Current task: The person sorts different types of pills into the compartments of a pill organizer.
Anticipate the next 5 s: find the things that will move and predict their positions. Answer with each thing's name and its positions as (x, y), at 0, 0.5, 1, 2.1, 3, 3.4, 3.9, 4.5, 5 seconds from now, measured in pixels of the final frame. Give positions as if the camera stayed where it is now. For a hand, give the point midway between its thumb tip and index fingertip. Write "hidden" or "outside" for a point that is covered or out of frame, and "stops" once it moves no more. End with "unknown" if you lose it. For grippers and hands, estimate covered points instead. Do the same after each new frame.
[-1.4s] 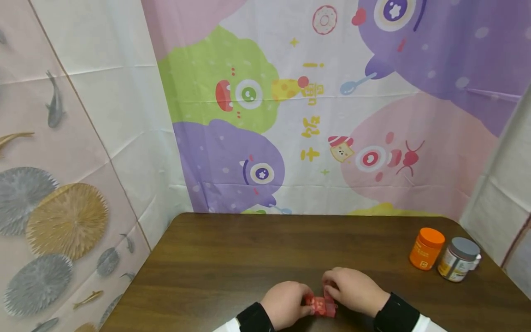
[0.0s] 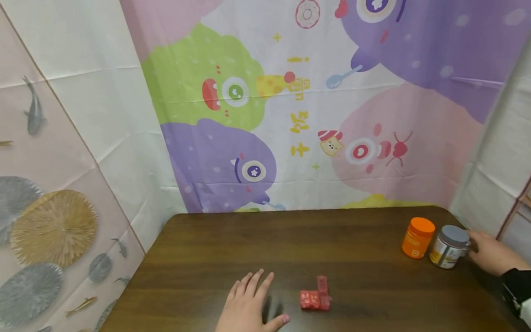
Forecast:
small white pill bottle: (464, 252) (466, 255) (471, 293) (306, 318) (306, 318) (304, 317) (306, 318) (305, 318) (304, 310)
small white bottle cap: (468, 245) (471, 246) (477, 284) (307, 312) (307, 312) (305, 311) (307, 311) (313, 303) (350, 301)
left hand: (277, 287) (273, 288) (284, 294) (313, 305) (307, 306) (305, 307) (305, 307) (308, 307) (306, 304)
right hand: (454, 240) (458, 244) (457, 279) (302, 304) (300, 304) (299, 302) (301, 304) (309, 296) (348, 300)

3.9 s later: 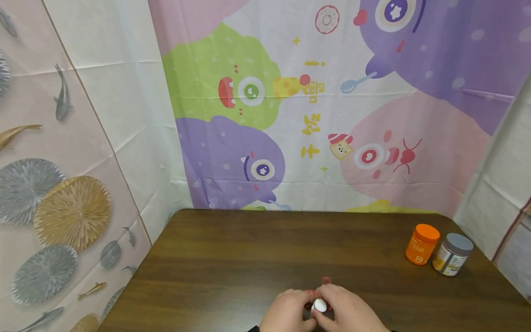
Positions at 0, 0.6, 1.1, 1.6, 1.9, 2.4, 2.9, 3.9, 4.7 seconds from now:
small white pill bottle: (317, 313) (317, 312) (316, 305) (318, 306) (318, 306) (319, 307) (323, 307) (341, 292) (335, 292)
small white bottle cap: (320, 305) (327, 297) (361, 299) (363, 302) (364, 303) hidden hidden hidden hidden
left hand: (312, 304) (315, 304) (313, 301) (315, 300) (315, 301) (318, 301) (318, 301) (312, 292) (308, 293)
right hand: (308, 301) (317, 293) (353, 299) (351, 301) (348, 301) (325, 296) (315, 300) (329, 288) (323, 288)

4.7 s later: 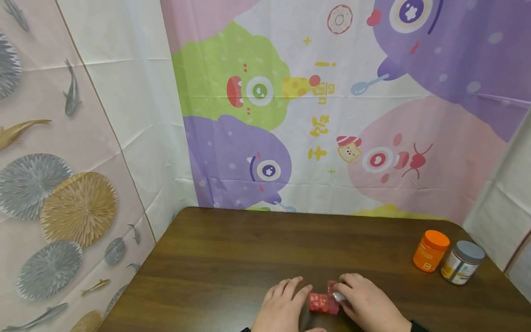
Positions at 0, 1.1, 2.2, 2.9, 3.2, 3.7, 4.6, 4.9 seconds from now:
small white pill bottle: (341, 297) (342, 296) (332, 331) stops
small white bottle cap: hidden hidden (369, 309) (369, 309) (369, 309) (370, 311) (332, 326) (331, 327)
left hand: (313, 298) (314, 299) (323, 311) (319, 314) (324, 325) (325, 327) (321, 324) (320, 323)
right hand: (329, 292) (328, 292) (327, 323) (351, 303) (358, 304) (355, 309) (324, 326) (323, 327)

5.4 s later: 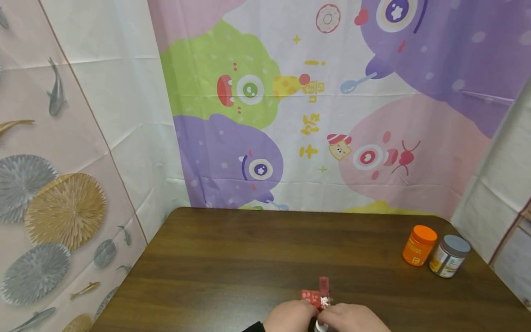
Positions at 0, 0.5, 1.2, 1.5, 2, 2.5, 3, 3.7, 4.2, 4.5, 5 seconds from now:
small white pill bottle: (320, 328) (320, 329) (319, 329) (320, 329) (320, 330) (319, 330) (319, 329) (421, 292) (477, 283) (472, 277) (472, 275)
small white bottle cap: (322, 325) (320, 325) (320, 325) (320, 325) (321, 325) (321, 326) (320, 327) (425, 284) (482, 275) (477, 270) (476, 269)
left hand: (315, 322) (315, 322) (318, 323) (315, 323) (315, 324) (314, 323) (313, 321) (302, 294) (297, 293) stops
right hand: (314, 322) (310, 323) (313, 321) (311, 324) (316, 323) (310, 324) (312, 323) (406, 281) (465, 272) (464, 265) (465, 264)

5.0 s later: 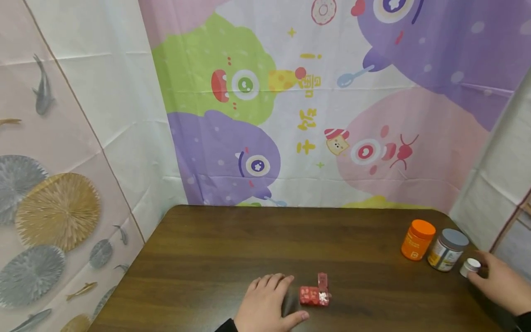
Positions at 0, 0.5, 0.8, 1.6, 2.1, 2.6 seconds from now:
left hand: (296, 288) (301, 290) (306, 288) stops
right hand: (463, 258) (388, 268) (327, 272) (314, 283) (315, 294) unknown

